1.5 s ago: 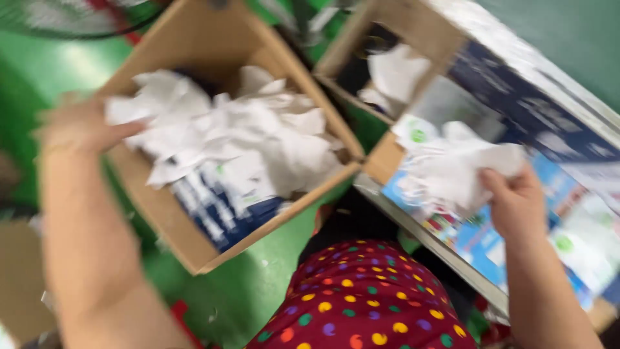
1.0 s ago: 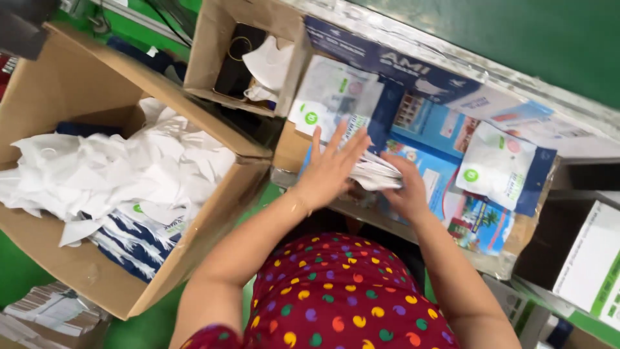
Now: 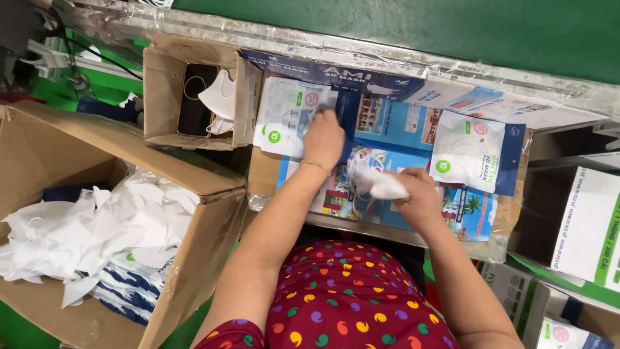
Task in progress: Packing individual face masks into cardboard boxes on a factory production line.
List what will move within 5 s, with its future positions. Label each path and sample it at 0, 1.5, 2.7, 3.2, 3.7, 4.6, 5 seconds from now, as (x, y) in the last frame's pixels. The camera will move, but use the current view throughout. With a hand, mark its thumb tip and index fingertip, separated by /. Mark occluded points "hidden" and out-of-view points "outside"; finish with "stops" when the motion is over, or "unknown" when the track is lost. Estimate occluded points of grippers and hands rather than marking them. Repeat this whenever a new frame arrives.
stack of white face masks: (378, 182) (337, 197) hidden hidden hidden hidden hidden
white and navy mask pouch: (298, 118) (335, 203) hidden hidden hidden hidden hidden
stack of white face masks: hidden hidden hidden hidden hidden outside (35, 169)
left hand: (338, 126)/(332, 120) (354, 171)/(351, 162) (40, 230)/(33, 226) outside (51, 211)/(44, 215) outside (35, 252)/(47, 225)
right hand: (392, 190)/(391, 171) (361, 181)/(364, 151) (260, 175)/(250, 168) (127, 245)/(108, 248) (128, 227)/(122, 218) (5, 185)/outside (42, 154)/(29, 139)

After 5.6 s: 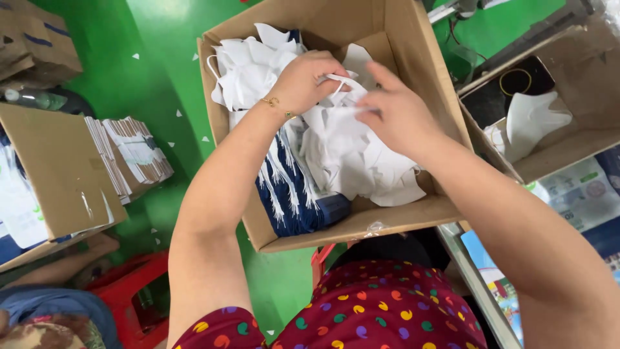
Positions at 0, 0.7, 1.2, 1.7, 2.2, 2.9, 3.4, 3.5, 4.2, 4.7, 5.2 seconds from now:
stack of white face masks: (351, 114) (431, 70) (410, 131) (445, 90) (437, 87) (416, 105) (427, 153) (396, 156) (491, 103) (559, 101) (390, 117)
left hand: (335, 87)/(338, 80) (337, 139)/(352, 129) (360, 92)/(365, 80) (353, 166)/(353, 140) (359, 131)/(366, 103) (387, 93)/(390, 68) (370, 118)/(368, 108) (379, 103)/(372, 93) (386, 147)/(391, 127) (369, 114)/(373, 109) (356, 69)/(372, 75)
right hand: (362, 118)/(361, 109) (458, 71)/(463, 66) (438, 107)/(431, 93) (479, 81)/(488, 45) (453, 84)/(456, 70) (434, 108)/(434, 95) (456, 123)/(451, 103) (429, 132)/(423, 111) (525, 82)/(536, 70) (500, 104)/(503, 93) (419, 105)/(415, 91)

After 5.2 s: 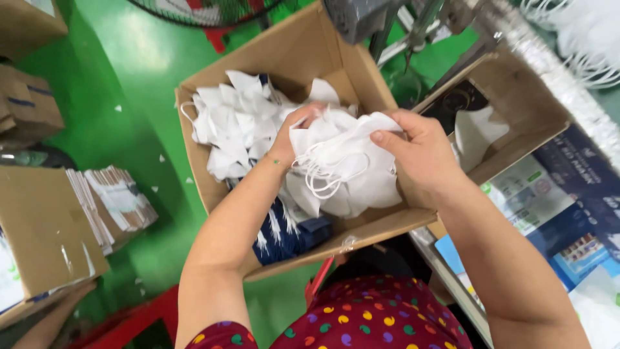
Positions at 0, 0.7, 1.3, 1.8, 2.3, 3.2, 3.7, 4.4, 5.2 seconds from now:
stack of white face masks: (354, 150) (484, 77) (284, 223) (329, 142) (455, 105) (415, 197) (461, 114) (513, 228) (513, 242)
left hand: (320, 113)/(335, 116) (211, 73)/(234, 77) (228, 70)/(251, 79) (227, 65)/(242, 66) (264, 132)/(255, 75) (359, 135)/(362, 128) (338, 166)/(348, 140) (482, 216)/(518, 193) (509, 186)/(523, 175)
right hand: (375, 139)/(371, 127) (529, 79)/(533, 53) (304, 205)/(293, 197) (355, 130)/(356, 116) (490, 100)/(499, 88) (437, 175)/(427, 164) (478, 113)/(482, 97) (509, 238)/(557, 221) (516, 257)/(525, 234)

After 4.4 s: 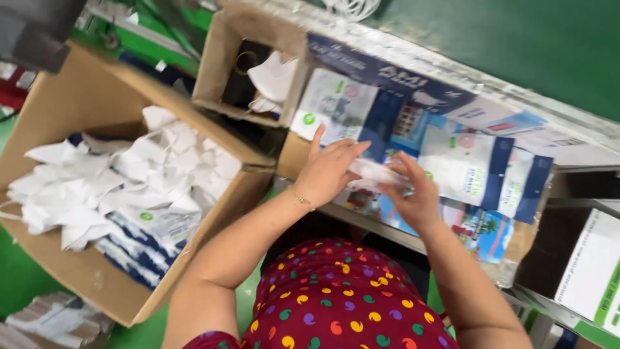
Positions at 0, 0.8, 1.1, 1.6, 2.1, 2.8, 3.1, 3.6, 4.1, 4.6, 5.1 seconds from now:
stack of white face masks: (378, 175) (399, 178) (408, 189) (418, 139) (403, 144) (391, 170) (395, 174) hidden hidden hidden hidden
white and navy mask pouch: (344, 111) (344, 111) (350, 109) (383, 104) (381, 167) (394, 169) (391, 171) (409, 163) stops
stack of white face masks: hidden hidden hidden hidden hidden hidden hidden hidden hidden (163, 123) (183, 176)
tangled bunch of white masks: hidden hidden hidden hidden hidden hidden hidden (192, 157) (226, 143) (161, 179) (138, 168)
left hand: (355, 177)/(365, 144) (370, 132)/(377, 115) (374, 119)/(370, 109) (392, 141)/(386, 141) (386, 118)/(383, 119) (401, 151)/(397, 147) (408, 151)/(406, 144) (179, 130)/(168, 112) (213, 141)/(207, 130) (147, 156)/(142, 151) (116, 166)/(109, 161)
right hand: (380, 186)/(401, 154) (408, 189)/(404, 166) (414, 193)/(411, 179) (413, 134)/(420, 132) (407, 160)/(402, 148) (402, 161)/(402, 154) (421, 167)/(420, 164) unknown

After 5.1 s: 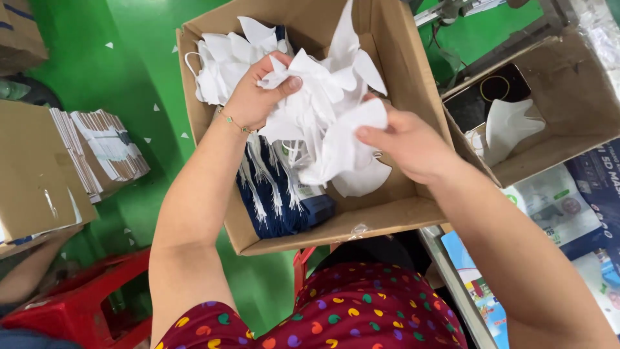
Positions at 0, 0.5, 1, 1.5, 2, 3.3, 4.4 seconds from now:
stack of white face masks: (351, 138) (435, 68) (327, 110) (350, 130) (518, 50) (512, 104) (354, 139)
tangled bunch of white masks: (310, 97) (291, 70) (306, 44) (318, 94) (253, 83) (261, 74) (261, 74)
left hand: (299, 84)/(296, 75) (276, 53)/(272, 41) (289, 49)/(281, 44) (305, 92)/(311, 66) (224, 70)/(224, 52) (306, 118)/(309, 115) (348, 105)/(356, 51)
right hand: (365, 130)/(357, 108) (450, 84)/(465, 82) (348, 115)/(365, 79) (369, 138)/(368, 119) (544, 59)/(537, 38) (521, 117)/(530, 89) (374, 143)/(362, 127)

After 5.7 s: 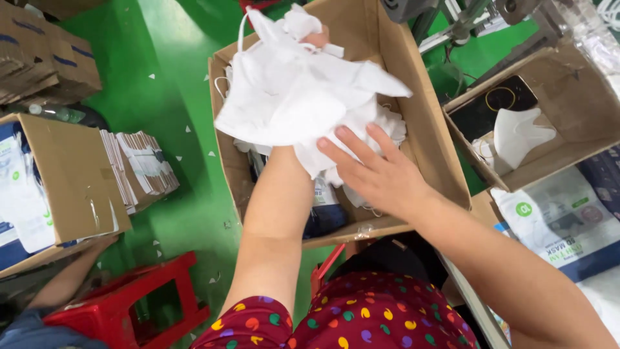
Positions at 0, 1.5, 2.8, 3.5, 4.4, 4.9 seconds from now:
stack of white face masks: (339, 145) (481, 300) (501, 335) (465, 221) (449, 207) (576, 243)
tangled bunch of white masks: (300, 87) (268, 93) stops
left hand: (277, 49)/(284, 42) (347, 125)/(354, 89) (399, 153)/(397, 146) (401, 162)/(412, 150) (428, 184)/(445, 162) (357, 167)/(357, 157)
right hand: (349, 170)/(344, 165) (502, 320)/(501, 287) (503, 307)/(501, 295) (497, 218)/(500, 211) (483, 207)/(492, 195) (607, 259)/(607, 239)

